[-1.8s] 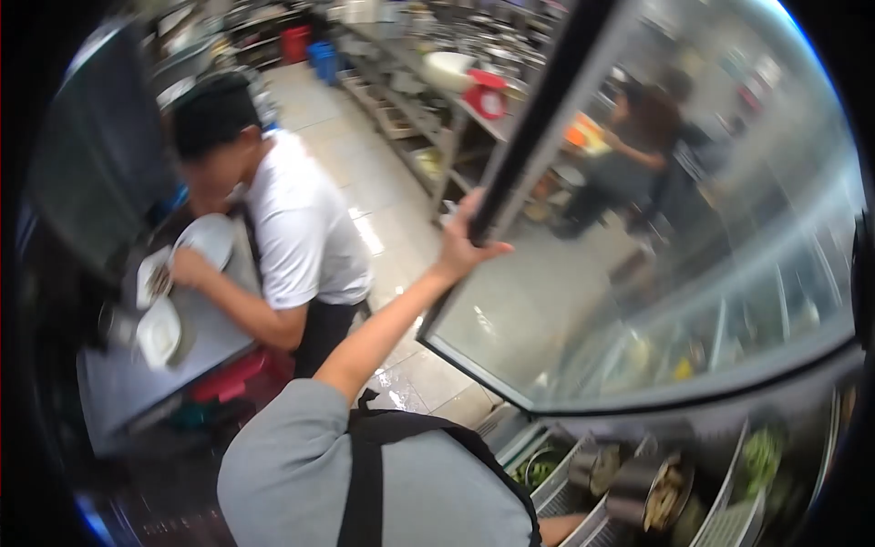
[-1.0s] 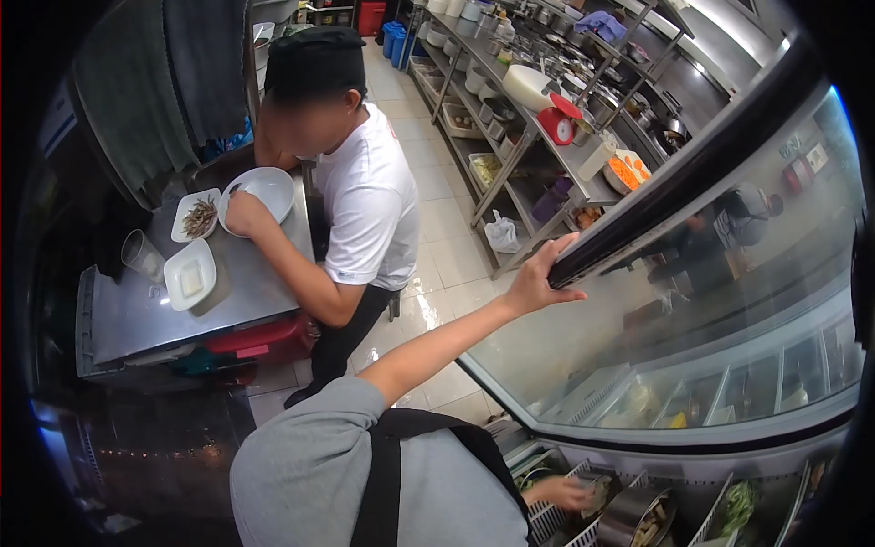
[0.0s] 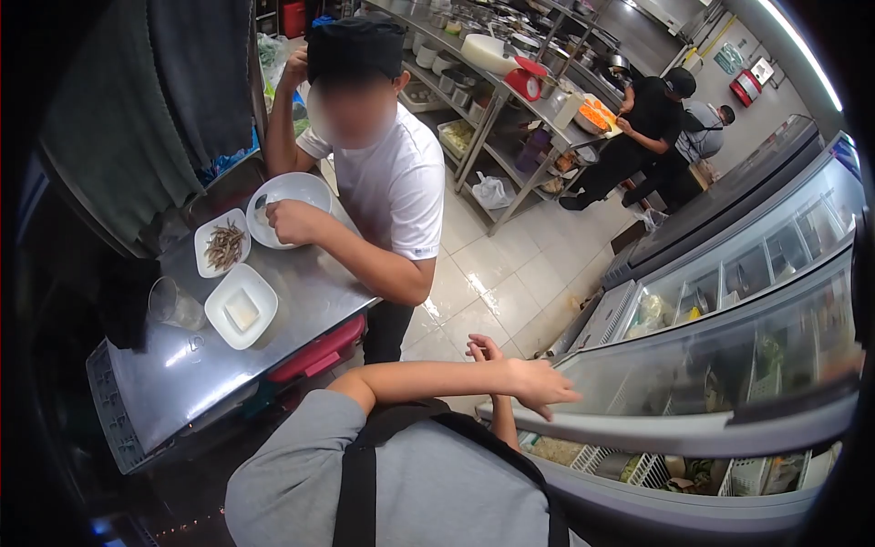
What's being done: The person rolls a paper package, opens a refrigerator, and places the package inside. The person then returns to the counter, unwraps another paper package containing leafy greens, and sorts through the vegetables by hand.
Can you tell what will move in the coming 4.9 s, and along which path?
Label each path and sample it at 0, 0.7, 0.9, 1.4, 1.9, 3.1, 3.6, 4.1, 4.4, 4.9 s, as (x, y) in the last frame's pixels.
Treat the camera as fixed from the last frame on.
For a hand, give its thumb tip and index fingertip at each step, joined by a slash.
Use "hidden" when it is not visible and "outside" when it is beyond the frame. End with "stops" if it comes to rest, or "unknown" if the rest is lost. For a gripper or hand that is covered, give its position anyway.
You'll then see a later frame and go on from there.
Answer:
glass refrigerator door: (711, 369) (733, 405) (733, 405) (733, 405) (733, 405) hidden hidden hidden hidden hidden
left hand: (548, 414)/(581, 386) (434, 222)/(425, 172) (439, 206)/(420, 180) (467, 176)/(440, 162) (489, 133)/(475, 117) (383, 63)/(380, 57) (323, 104)/(318, 111) (301, 3)/(300, 5) (268, 14)/(267, 16) (207, 35)/(204, 36)
right hand: (473, 347)/(472, 338) (534, 350)/(533, 344) (551, 349)/(548, 347) (578, 257)/(575, 256) (538, 247)/(537, 251) (438, 103)/(438, 106) (375, 24)/(371, 28) (350, 42)/(353, 44) (295, 17)/(295, 18) (246, 11)/(241, 14)

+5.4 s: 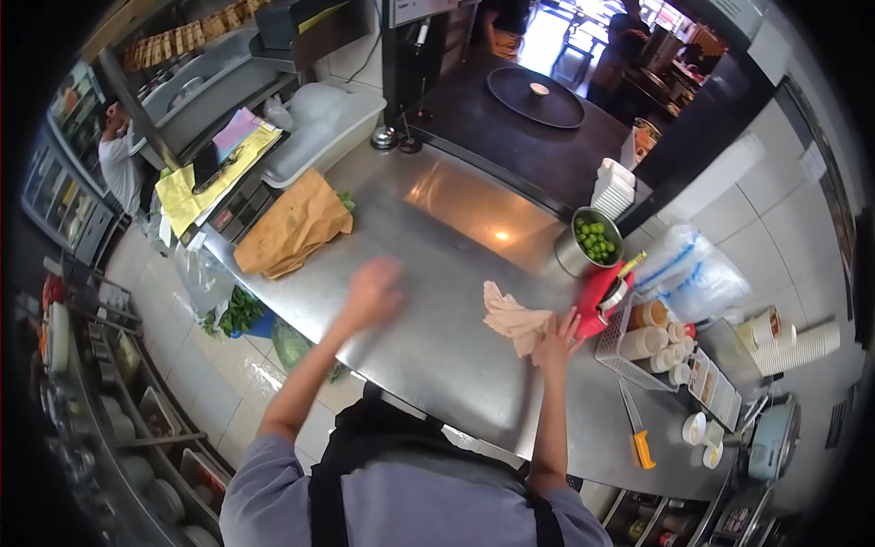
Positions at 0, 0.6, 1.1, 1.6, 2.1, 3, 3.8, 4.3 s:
pale pink cloth: (518, 320) (534, 330) stops
brown paper package of leafy greens: (294, 226) (297, 224) (393, 265) (395, 282) (417, 297) (414, 298) (399, 297) (402, 297)
left hand: (394, 299)/(395, 267) (288, 214)/(291, 203) (372, 248)/(380, 254) (358, 264)/(352, 233) (356, 236)/(362, 227) (320, 279)/(313, 249) (322, 272)/(326, 262) (342, 277)/(340, 268)
right hand: (538, 333)/(557, 310) (319, 210)/(340, 218) (389, 241)/(416, 225) (418, 287)/(451, 258) (464, 340)/(501, 304) (420, 322)/(433, 316) (464, 328)/(468, 328) (473, 347)/(477, 345)

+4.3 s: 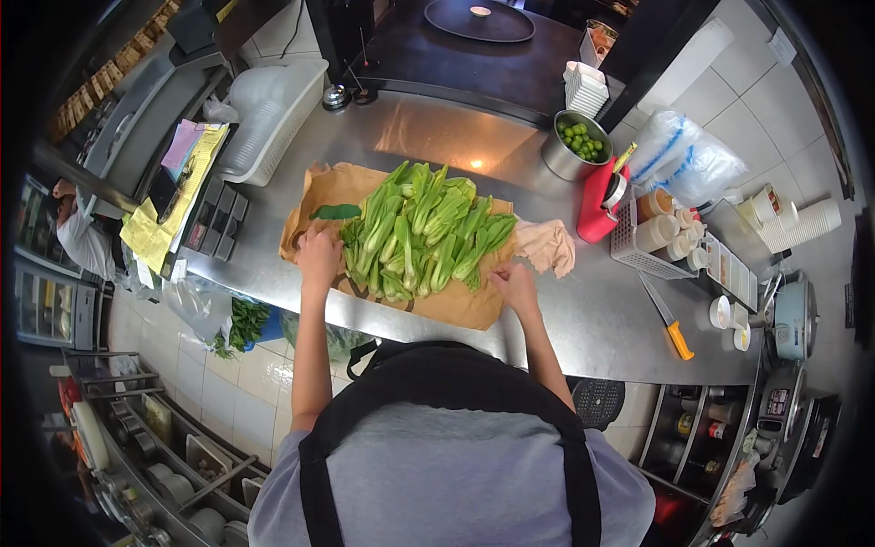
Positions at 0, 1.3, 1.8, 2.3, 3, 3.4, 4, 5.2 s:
pale pink cloth: (545, 246) (545, 246) (562, 285) (574, 288) stops
small bok choy head: hidden (400, 197) (415, 190) (420, 186) (411, 186) (411, 205) (396, 199) (557, 202)
left hand: (336, 245)/(331, 238) (413, 225)/(407, 214) (406, 217)/(401, 210) (431, 220)/(423, 219) (411, 218)/(412, 210) (403, 217)/(405, 210) (396, 222)/(394, 221) (413, 245)/(409, 231)
right hand: (491, 275)/(495, 272) (490, 249)/(492, 242) (579, 295)/(577, 292) (443, 230)/(443, 222) (442, 216)/(442, 209) (433, 210)/(430, 202) (413, 230)/(418, 216) (548, 214)/(552, 218)

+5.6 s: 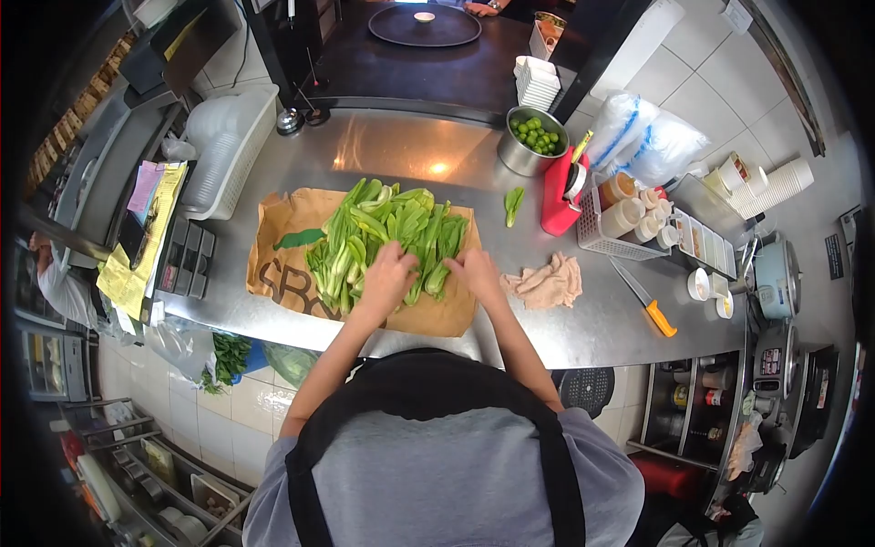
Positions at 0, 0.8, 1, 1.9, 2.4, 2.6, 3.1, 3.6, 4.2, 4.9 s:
bok choy head: (443, 256) (422, 229) (403, 230) (469, 231) (425, 217) (422, 218) (457, 210) (532, 200) stops
bok choy head: hidden hidden hidden hidden hidden hidden hidden hidden (408, 254) (385, 257)
left hand: (409, 275)/(409, 268) (431, 282)/(435, 271) (422, 281)/(420, 265) (426, 280)/(422, 257) (418, 273)/(424, 262) (417, 272)/(424, 263) (425, 271)/(428, 256) (404, 272)/(405, 261) (403, 281)/(395, 280) (405, 272)/(407, 249)
right hand: (448, 265)/(460, 264) (442, 274)/(445, 259) (433, 278)/(436, 266) (443, 260)/(435, 246) (432, 267)/(434, 252) (432, 266)/(435, 252) (448, 250)/(451, 244) (525, 219)/(537, 218) (449, 261)/(451, 256) (421, 277)/(426, 258)

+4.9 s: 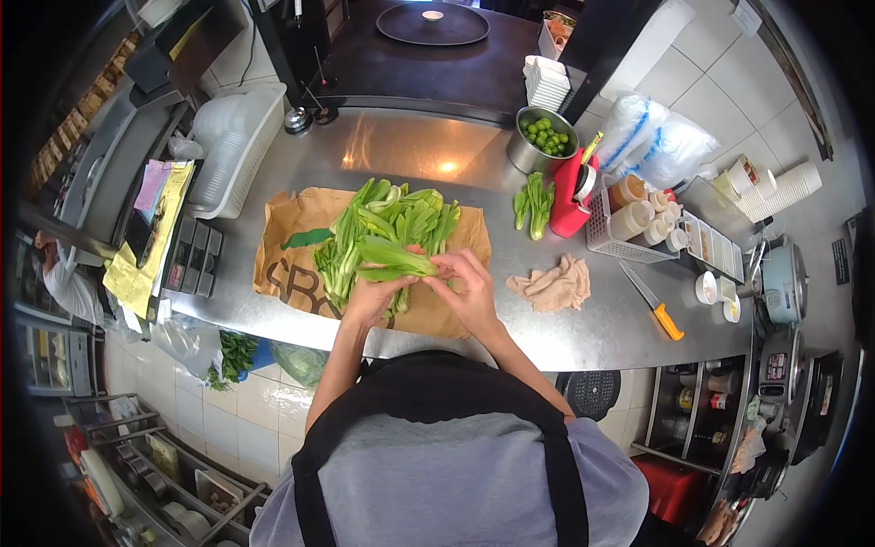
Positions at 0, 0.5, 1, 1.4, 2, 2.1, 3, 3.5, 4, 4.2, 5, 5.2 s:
bok choy head: (394, 260) (388, 261) (415, 248) (532, 197) (527, 202) stops
bok choy head: hidden hidden hidden hidden (434, 239) (438, 240) (421, 222) (422, 221) (423, 224) (422, 223) (425, 219) (440, 222)
left hand: (414, 274)/(415, 251) (411, 273)/(409, 247) (423, 281)/(417, 249) (418, 277)/(413, 248) (409, 280)/(409, 271) (407, 273)/(410, 265) (410, 264)/(415, 259) (419, 265)/(421, 257) (417, 261)/(414, 250) (419, 264)/(415, 241) (421, 262)/(414, 250) (415, 262)/(409, 254)
right hand: (430, 280)/(435, 260) (448, 264)/(442, 249) (433, 274)/(436, 251) (523, 212)/(534, 208) (447, 258)/(452, 257) (458, 260)/(458, 261) (449, 245)/(440, 250) (434, 255)/(433, 245) (439, 249)/(433, 240) (442, 250)/(435, 240) (429, 264)/(430, 244) (431, 263)/(435, 249)

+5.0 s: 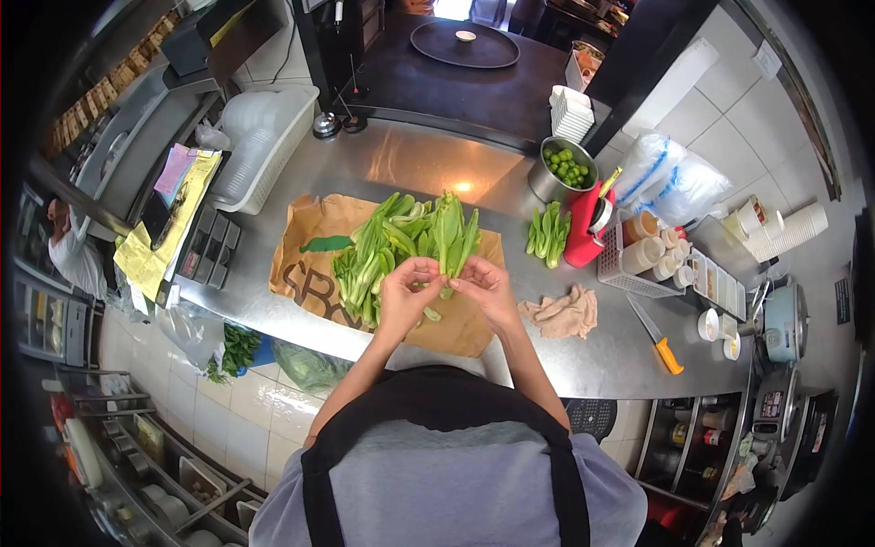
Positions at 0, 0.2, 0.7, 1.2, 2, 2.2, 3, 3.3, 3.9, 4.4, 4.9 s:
bok choy head: (451, 239) (464, 243) (491, 249) (537, 221) (546, 229) stops
bok choy head: hidden hidden hidden hidden (460, 264) (466, 270) (465, 244) (473, 254) (412, 237) (393, 253) (383, 246)
left hand: (443, 280)/(437, 268) (436, 279)/(432, 271) (433, 270)/(431, 260) (449, 319)/(449, 310) (449, 290)/(437, 284) (452, 288)/(442, 283) (445, 290)/(438, 277) (447, 289)/(439, 271) (432, 286)/(441, 272) (393, 294)/(406, 278) (401, 288)/(409, 265)
right hand: (451, 283)/(453, 263) (452, 282)/(457, 268) (475, 267)/(474, 251) (516, 255)/(523, 245) (463, 302)/(458, 296) (467, 309)/(462, 300) (461, 286)/(463, 271) (460, 287)/(459, 274) (460, 276)/(459, 257) (462, 264)/(462, 255) (469, 269)/(469, 256)

